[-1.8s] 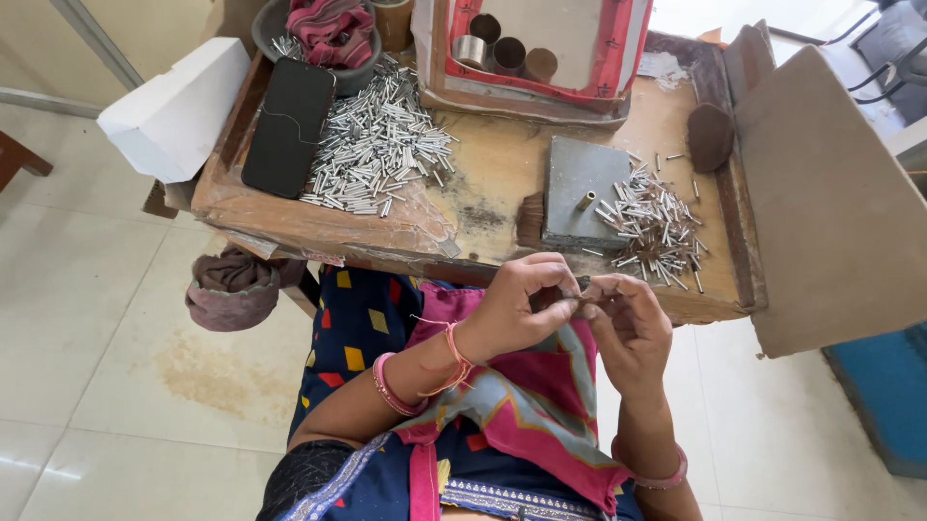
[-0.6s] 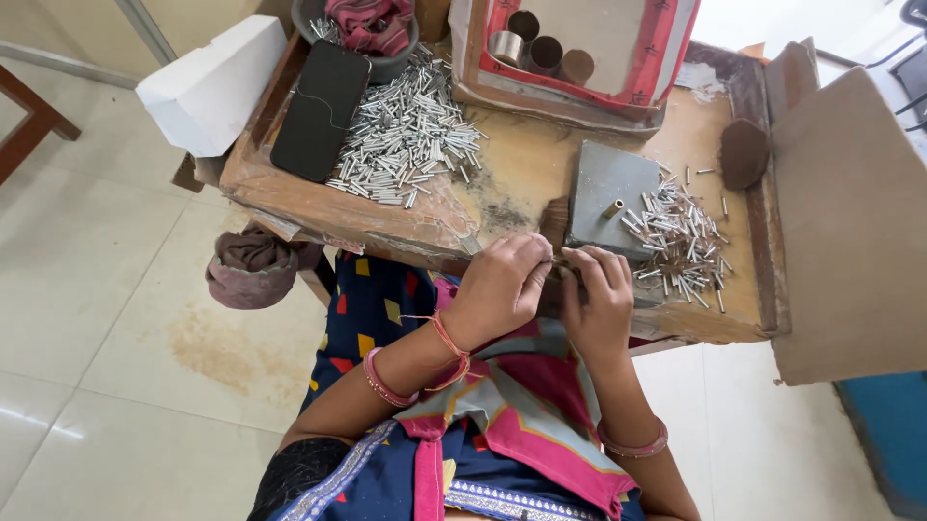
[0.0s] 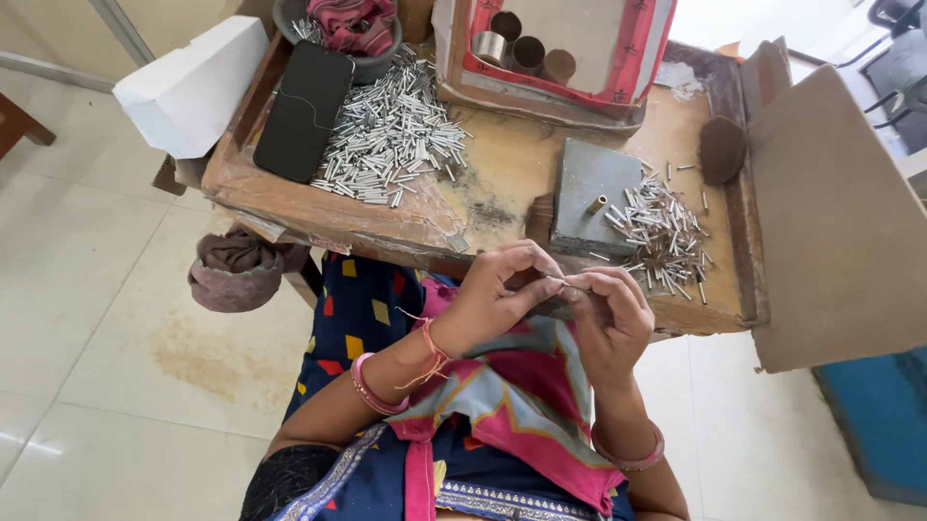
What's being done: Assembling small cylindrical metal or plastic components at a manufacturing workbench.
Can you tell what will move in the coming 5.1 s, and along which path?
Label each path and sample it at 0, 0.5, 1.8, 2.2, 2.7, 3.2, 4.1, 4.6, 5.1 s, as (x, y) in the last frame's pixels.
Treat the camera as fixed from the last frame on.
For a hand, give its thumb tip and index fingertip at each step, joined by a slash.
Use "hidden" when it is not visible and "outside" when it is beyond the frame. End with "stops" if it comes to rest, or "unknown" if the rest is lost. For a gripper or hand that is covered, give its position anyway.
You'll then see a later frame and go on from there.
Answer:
small thin metal tube: (566, 284) (570, 296) (571, 289) (567, 286) (557, 278) (569, 303) (581, 311) (578, 308) (575, 304)
left hand: (555, 285)/(555, 276) (559, 297)/(552, 295) (567, 298)/(555, 296) (563, 294)/(545, 299) (551, 277)/(536, 285) (563, 304)/(549, 311) (577, 310)/(561, 319) (575, 306)/(559, 316) (570, 303)/(558, 314)
right hand: (570, 288)/(579, 282) (578, 301)/(584, 292) (569, 307)/(577, 291) (570, 302)/(574, 285) (548, 307)/(568, 271) (573, 310)/(581, 298) (585, 317)/(589, 309) (580, 315)/(583, 308) (578, 314)/(582, 306)

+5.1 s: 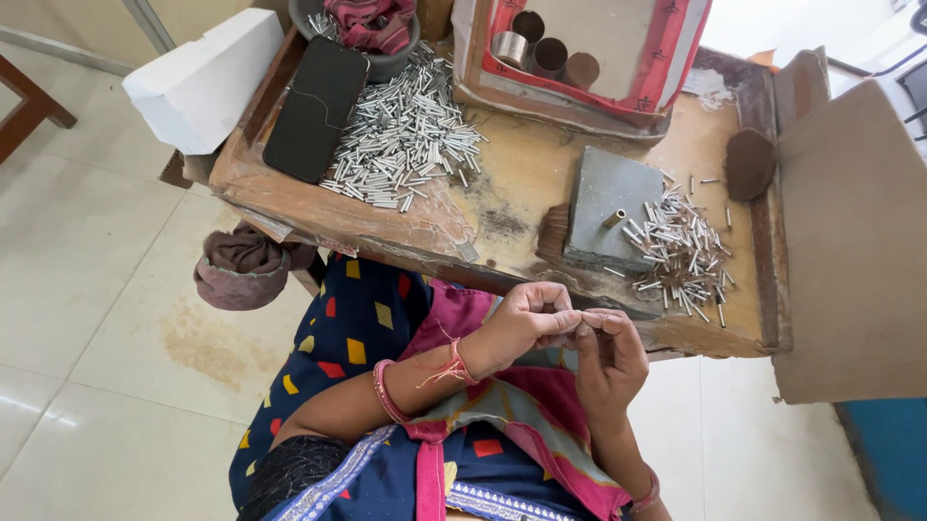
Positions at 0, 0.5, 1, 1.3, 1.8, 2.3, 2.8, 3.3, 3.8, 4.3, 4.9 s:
left hand: (577, 316)/(565, 327) (574, 313)/(561, 322) (573, 301)/(558, 304) (574, 312)/(558, 316) (550, 277)/(540, 278) (549, 270)/(545, 224) (551, 242)/(564, 196) (566, 163)/(581, 173) (535, 222)/(544, 214) (542, 236)/(543, 228) (538, 238)/(540, 231)
right hand: (584, 327)/(589, 320) (581, 324)/(587, 317) (571, 325)/(582, 301) (586, 323)/(598, 305) (626, 285)/(621, 278) (588, 285)/(587, 277) (635, 262)/(635, 256) (571, 253)/(570, 244) (552, 241)/(555, 226) (566, 235)/(570, 227) (550, 291)/(553, 271)

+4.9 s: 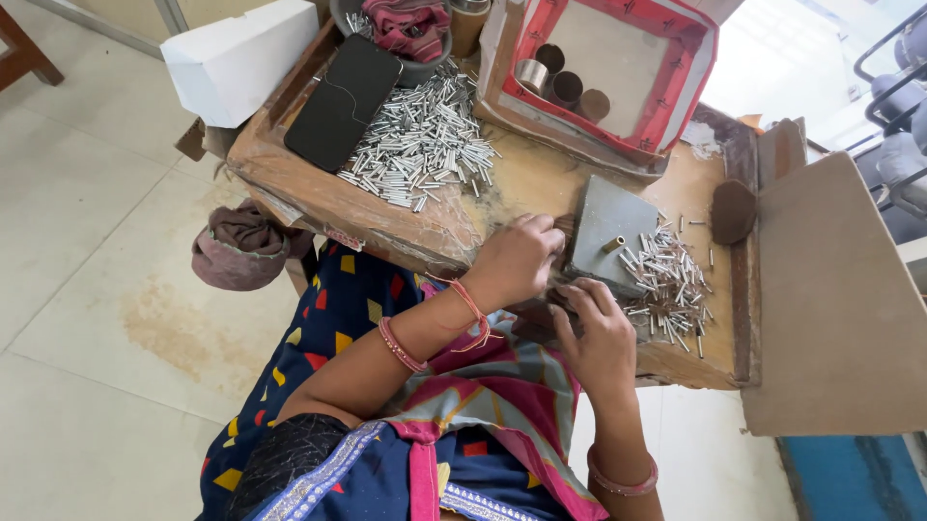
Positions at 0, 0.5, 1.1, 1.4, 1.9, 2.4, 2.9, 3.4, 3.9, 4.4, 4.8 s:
left hand: (548, 257)/(552, 250) (555, 282)/(577, 273) (588, 306)/(581, 299) (593, 310)/(593, 318) (620, 262)/(615, 247) (604, 269)/(597, 256) (602, 265)/(595, 251) (602, 265)/(594, 253) (620, 286)/(627, 252) (602, 290)/(594, 291) (478, 196)/(493, 182)
right hand: (557, 307)/(561, 288) (572, 302)/(577, 294) (579, 328)/(596, 305) (598, 317)/(607, 308) (613, 301)/(610, 298) (627, 256)/(626, 251) (611, 270)/(623, 239) (623, 270)/(624, 241) (648, 266)/(646, 266) (612, 307)/(624, 290) (591, 317)/(598, 308)

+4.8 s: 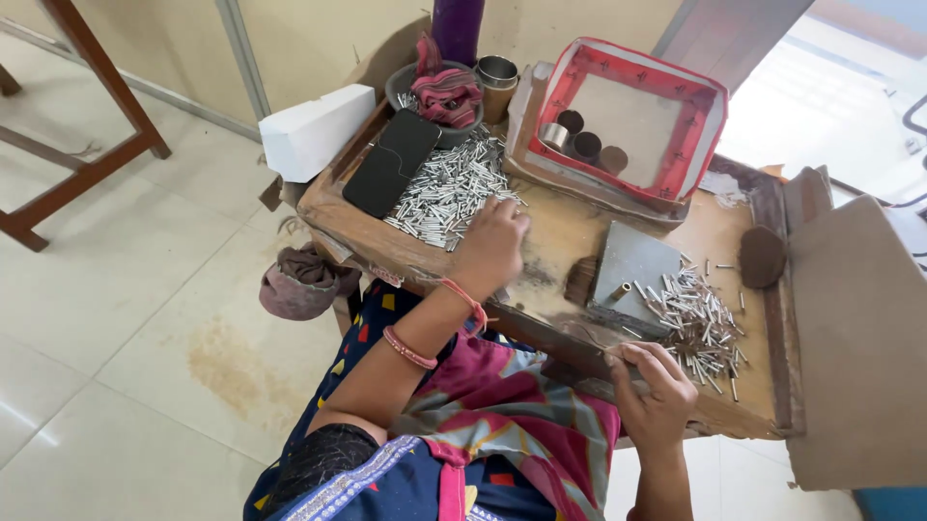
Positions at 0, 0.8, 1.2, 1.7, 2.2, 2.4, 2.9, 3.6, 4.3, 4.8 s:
small silver tube: hidden (628, 333) (625, 346) (639, 365) (635, 371) (634, 374) (629, 374) (626, 370) (636, 376) (635, 375)
left hand: (506, 245)/(520, 232) (614, 337)/(620, 331) (621, 356)/(633, 340) (628, 379)/(646, 367) (626, 371)/(619, 363) (626, 374)/(619, 366) (621, 373)/(615, 366) (617, 373)/(610, 365) (623, 368)/(614, 373) (629, 371)/(609, 382)
right hand: (614, 356)/(619, 348) (636, 340)/(629, 340) (636, 353)/(631, 354) (647, 386)/(644, 372) (653, 387)/(654, 376) (647, 387)/(651, 380) (641, 384)/(645, 378) (632, 375)/(636, 366) (647, 381)/(659, 374) (640, 384)/(647, 372)

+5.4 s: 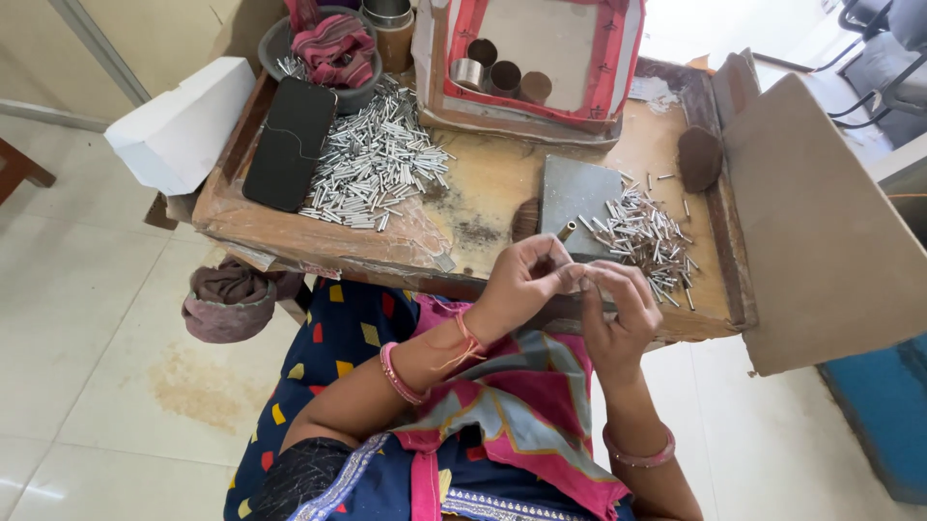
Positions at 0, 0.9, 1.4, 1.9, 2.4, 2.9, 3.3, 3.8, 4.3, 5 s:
small brown rolled stick: hidden hidden hidden (529, 225) (552, 287) (522, 251) (513, 251) (535, 273) hidden hidden
left hand: (578, 266)/(565, 272) (539, 171)/(534, 176) (510, 224)/(514, 213) (525, 235)/(525, 227) (541, 290)/(551, 284) (515, 255)/(512, 251) (498, 247)/(491, 247) (527, 272)/(522, 273) (407, 207)/(409, 198) (559, 287)/(563, 274)
right hand: (589, 275)/(593, 266) (543, 231)/(542, 223) (528, 233)/(529, 229) (562, 238)/(562, 233) (560, 303)/(558, 288) (560, 268)/(566, 261) (530, 269)/(532, 250) (545, 282)/(544, 272) (559, 273)/(560, 270) (580, 283)/(572, 281)

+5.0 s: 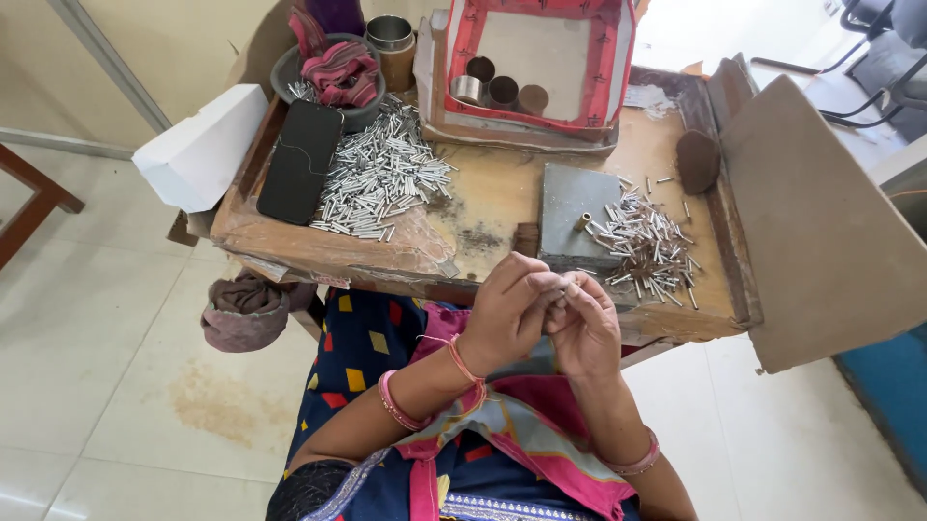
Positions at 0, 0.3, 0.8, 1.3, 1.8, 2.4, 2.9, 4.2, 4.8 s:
small silver tube: (562, 294) (564, 293) (568, 291) (572, 296) (571, 303) (565, 300) (579, 313) (586, 329) (588, 332)
left hand: (551, 289)/(554, 275) (548, 299)/(553, 287) (557, 296)/(556, 287) (564, 302)/(552, 295) (563, 306)/(552, 299) (558, 307)/(545, 299) (567, 313)/(563, 309) (580, 329)/(568, 325) (579, 330)/(567, 329)
right hand: (576, 286)/(568, 284) (575, 298)/(568, 286) (586, 301)/(583, 292) (591, 304)/(590, 297) (591, 307)/(591, 297) (575, 311)/(576, 300) (586, 316)/(592, 304) (582, 330)/(593, 323) (591, 334)/(596, 327)

